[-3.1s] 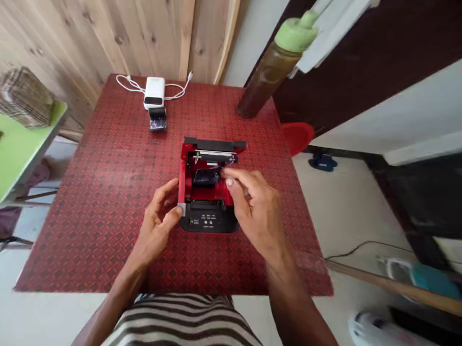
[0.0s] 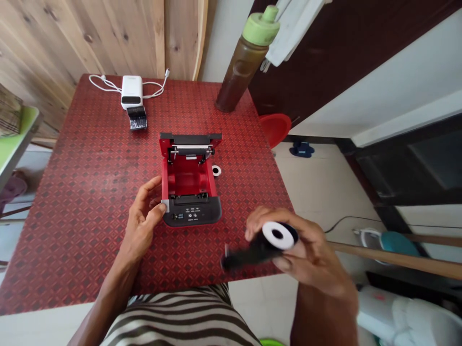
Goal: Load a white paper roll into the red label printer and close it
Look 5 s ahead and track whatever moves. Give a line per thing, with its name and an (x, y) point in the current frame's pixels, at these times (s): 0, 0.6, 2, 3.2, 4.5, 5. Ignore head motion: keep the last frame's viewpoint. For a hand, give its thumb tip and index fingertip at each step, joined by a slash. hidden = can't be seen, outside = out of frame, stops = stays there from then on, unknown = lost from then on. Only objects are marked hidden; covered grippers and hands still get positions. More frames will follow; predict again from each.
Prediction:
black paper roll with white ends: (274, 239) (186, 183) (188, 184) hidden (187, 185) (185, 184)
left hand: (165, 201)/(161, 179) (167, 201)/(164, 180) (149, 130)/(167, 143) (168, 192)/(163, 173) (168, 201)/(165, 179) (155, 203)/(163, 181)
right hand: (260, 256)/(253, 234) (194, 184)/(187, 186) (202, 202)/(191, 203) (211, 211)/(212, 188) (199, 224)/(205, 202) (188, 178)/(181, 183)

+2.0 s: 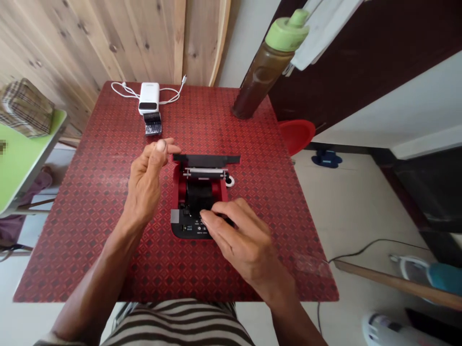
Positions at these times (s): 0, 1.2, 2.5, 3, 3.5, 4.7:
black paper roll with white ends: (199, 194) hidden (198, 194) (196, 192) (196, 189) (234, 226)
left hand: (164, 140)/(180, 152) (178, 201)/(174, 179) (177, 209)/(175, 186) (164, 211)/(173, 188) (167, 211)/(173, 189) (168, 210)/(171, 189)
right hand: (212, 215)/(201, 215) (221, 226)/(224, 202) (208, 236)/(216, 213) (199, 187)/(192, 191) (197, 190)/(193, 191) (231, 234)/(225, 216)

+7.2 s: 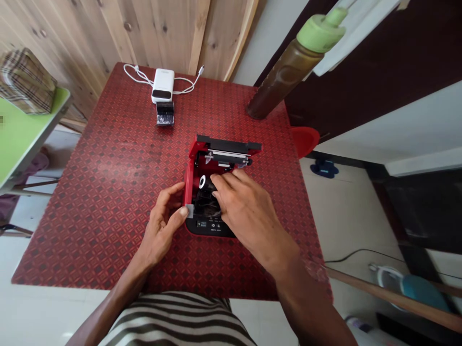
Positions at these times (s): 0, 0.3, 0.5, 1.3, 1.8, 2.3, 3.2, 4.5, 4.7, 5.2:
left hand: (188, 205)/(188, 186) (188, 204)/(187, 186) (188, 204)/(187, 186) (188, 140)/(196, 132) (200, 192)/(184, 164) (199, 194)/(192, 170) (191, 203)/(188, 179) stops
right hand: (221, 191)/(210, 191) (218, 187)/(208, 192) (218, 184)/(208, 189) (229, 207)/(215, 208) (226, 218)/(218, 212) (235, 218)/(236, 192) (241, 232)/(254, 211) (211, 181)/(202, 179) (208, 180)/(199, 175) (214, 188)/(209, 185)

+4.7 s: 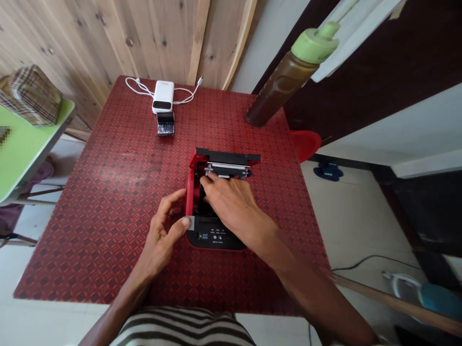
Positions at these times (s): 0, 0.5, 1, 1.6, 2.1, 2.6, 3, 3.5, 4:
black paper roll with white ends: (204, 190) (213, 198) (296, 184) (247, 191) stops
black paper roll with white ends: hidden hidden (245, 235) (245, 235) (245, 235) (244, 235) (280, 251) (215, 203) (208, 197)
right hand: (209, 189)/(200, 184) (214, 199)/(210, 195) (278, 178)/(281, 181) (235, 195)/(233, 184) (239, 201)/(237, 178) (242, 242)/(247, 228) (262, 251)/(264, 236) (224, 210)/(214, 200) (214, 196)/(208, 196)

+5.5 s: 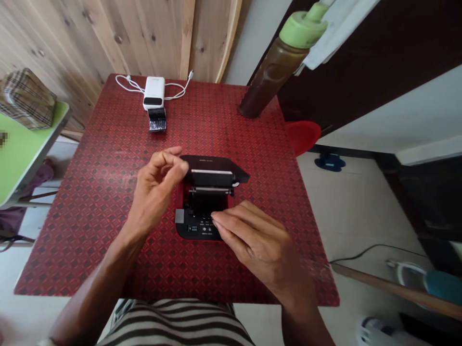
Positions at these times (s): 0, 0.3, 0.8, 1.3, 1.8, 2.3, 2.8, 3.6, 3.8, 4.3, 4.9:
red and black label printer: (207, 200) (207, 199) (207, 199) (207, 199) (201, 199) (202, 195) (202, 195) (203, 196) (201, 195) stops
black paper roll with white ends: (206, 200) hidden hidden hidden hidden (200, 193) (196, 194) (213, 193) (283, 203) (232, 230) (234, 231)
left hand: (185, 162)/(185, 171) (190, 196)/(180, 172) (189, 197)/(184, 173) (180, 208)/(179, 182) (176, 209)/(174, 183) (176, 209)/(174, 181) (172, 210)/(171, 183) stops
right hand: (220, 217)/(209, 222) (219, 220)/(209, 225) (222, 215)/(213, 202) (237, 229)/(237, 213) (226, 235)/(228, 216) (225, 235)/(228, 216) (203, 194)/(195, 195) (212, 194)/(208, 191) (260, 200)/(278, 199) (226, 233)/(228, 226) (238, 198)/(240, 182)

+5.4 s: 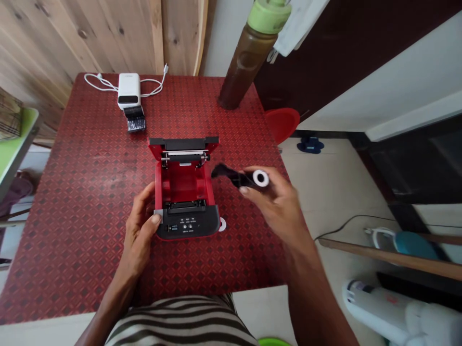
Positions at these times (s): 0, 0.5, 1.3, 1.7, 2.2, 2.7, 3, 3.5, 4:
black paper roll with white ends: (256, 180) (188, 188) (180, 186) (179, 186) (180, 191) (181, 191) hidden hidden hidden
left hand: (156, 212)/(153, 184) (159, 212)/(156, 185) (159, 212)/(157, 186) (159, 211)/(158, 186) (159, 212)/(157, 187) (133, 138)/(156, 141) (166, 184)/(157, 166) (167, 195)/(162, 173) (163, 200)/(158, 176)
right hand: (238, 187)/(243, 174) (194, 195)/(185, 191) (190, 185)/(182, 187) (192, 182)/(174, 183) (186, 204)/(176, 213) (199, 209)/(186, 214) (200, 218)/(187, 220) (207, 212)/(195, 198) (214, 218)/(208, 203)

